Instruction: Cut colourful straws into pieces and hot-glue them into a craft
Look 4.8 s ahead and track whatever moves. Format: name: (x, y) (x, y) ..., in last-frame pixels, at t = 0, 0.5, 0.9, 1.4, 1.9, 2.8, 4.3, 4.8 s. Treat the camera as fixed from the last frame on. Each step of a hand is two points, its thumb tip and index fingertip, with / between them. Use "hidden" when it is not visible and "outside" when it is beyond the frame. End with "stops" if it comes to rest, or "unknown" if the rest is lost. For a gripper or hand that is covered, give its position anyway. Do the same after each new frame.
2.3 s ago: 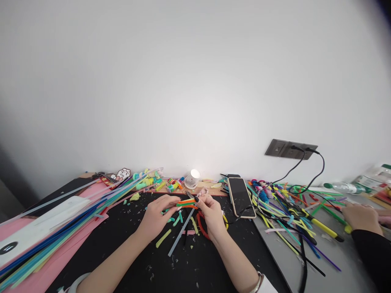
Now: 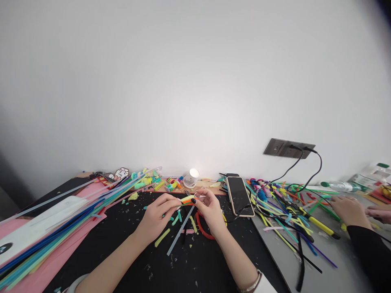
left hand: (175, 205)/(182, 207) (175, 205)/(181, 206) (180, 209)/(184, 201) (179, 206)/(182, 205) (179, 206)/(182, 205) (177, 205)/(180, 205) (178, 202)/(178, 201) (177, 200)/(177, 199)
right hand: (194, 200)/(197, 194) (191, 206)/(192, 200) (190, 207)/(192, 200) (190, 208)/(189, 201) (190, 208)/(189, 202) (190, 208)/(187, 201) (192, 198)/(192, 197) (190, 208)/(188, 195)

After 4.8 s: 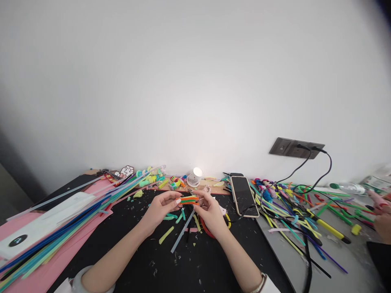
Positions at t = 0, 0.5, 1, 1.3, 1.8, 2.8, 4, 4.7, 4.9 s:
left hand: (181, 198)/(181, 197) (183, 203)/(183, 199) (183, 203)/(182, 200) (183, 205)/(182, 201) (183, 203)/(180, 202) (184, 203)/(180, 201) (185, 208)/(181, 206) (184, 206)/(181, 203) (182, 201)/(180, 193)
right hand: (194, 207)/(192, 194) (193, 205)/(192, 200) (194, 202)/(192, 198) (191, 206)/(189, 200) (194, 203)/(191, 198) (199, 200)/(198, 207) (193, 206)/(192, 202) (193, 206)/(188, 203) (194, 206)/(189, 203)

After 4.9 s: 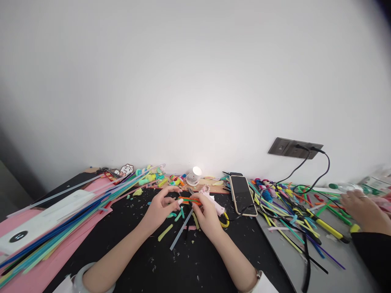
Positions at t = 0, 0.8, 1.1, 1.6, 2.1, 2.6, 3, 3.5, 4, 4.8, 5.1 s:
small bundle of orange, green and yellow straw pieces: (188, 201) (186, 203) (186, 202) (187, 202) (188, 200) (186, 203) (187, 201) (185, 200) (185, 206) (176, 197) (176, 197)
left hand: (181, 199)/(179, 191) (165, 185)/(166, 182) (166, 185)/(167, 182) (165, 188)/(168, 185) (171, 187)/(159, 193) (183, 206)/(186, 202) (182, 203)/(181, 200) (182, 202)/(178, 201) (185, 207)/(178, 207) (181, 201)/(170, 199) (180, 200)/(169, 199)
right hand: (193, 204)/(189, 201) (192, 206)/(187, 203) (193, 206)/(187, 203) (194, 204)/(189, 201) (195, 204)/(189, 201) (193, 205)/(188, 203) (193, 204)/(189, 201) (195, 198)/(194, 197) (191, 206)/(186, 199) (208, 206)/(212, 199) (212, 202)/(212, 195)

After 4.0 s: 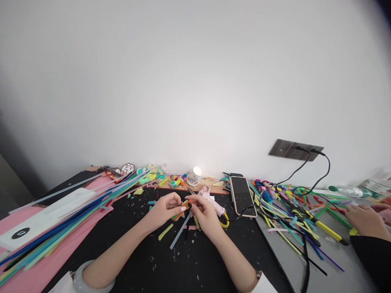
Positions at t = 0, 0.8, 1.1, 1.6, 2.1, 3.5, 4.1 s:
small bundle of orange, green and yellow straw pieces: (185, 205) (176, 197) (177, 196) (177, 196) (177, 196) (173, 188) (171, 193)
red-handled scissors: (202, 213) (202, 213) (202, 213) (202, 213) (203, 210) (214, 199) (195, 207)
left hand: (186, 206)/(178, 206) (181, 200)/(170, 199) (181, 199)/(170, 199) (181, 198)/(171, 198) (181, 198)/(171, 198) (177, 192)/(171, 191) (174, 187)/(170, 188)
right hand: (191, 205)/(186, 199) (209, 206)/(212, 199) (212, 203)/(212, 195) (217, 199)/(215, 196) (216, 225)/(210, 212) (212, 216)/(220, 208) (192, 221)/(200, 211)

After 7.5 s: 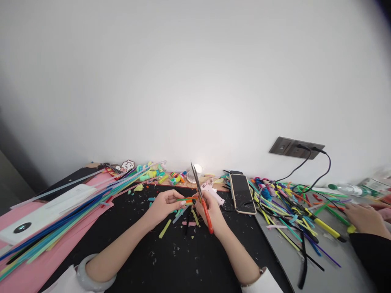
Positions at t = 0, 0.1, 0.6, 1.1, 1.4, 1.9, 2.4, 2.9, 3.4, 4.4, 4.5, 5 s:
left hand: (188, 201)/(182, 201) (188, 202)/(182, 202) (185, 199)/(181, 200) (187, 203)/(183, 200) (189, 204)/(184, 202) (186, 200)/(184, 197) (184, 200)/(181, 199) (185, 199)/(182, 200) (187, 202)/(179, 203) (185, 198)/(180, 197) (185, 199)/(180, 198) (182, 192)/(181, 188)

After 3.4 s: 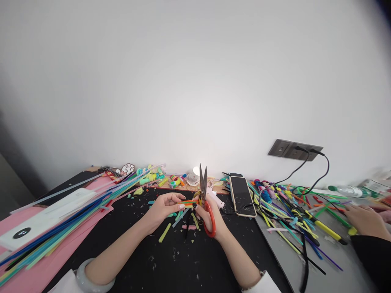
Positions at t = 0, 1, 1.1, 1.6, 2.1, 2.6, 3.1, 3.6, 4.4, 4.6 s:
small bundle of orange, green and yellow straw pieces: (186, 203) (187, 202) (188, 202) (188, 202) (182, 209) (181, 203) (174, 190) (173, 188) (172, 191) (171, 191)
red-handled scissors: (205, 203) (206, 201) (206, 202) (207, 201) (198, 209) (201, 204) (198, 208) (195, 209) stops
left hand: (187, 205)/(179, 206) (185, 202)/(180, 200) (185, 202)/(180, 201) (182, 195)/(181, 191) (186, 212)/(188, 210) (184, 205)/(180, 202) (177, 191)/(170, 191) (179, 194)/(171, 197) stops
right hand: (193, 204)/(194, 203) (195, 204)/(196, 201) (195, 204)/(196, 201) (196, 203)/(196, 201) (192, 214)/(192, 210) (192, 208)/(195, 204) (195, 214)/(202, 210) (191, 217)/(200, 214) (197, 214)/(200, 216) (198, 215)/(200, 216)

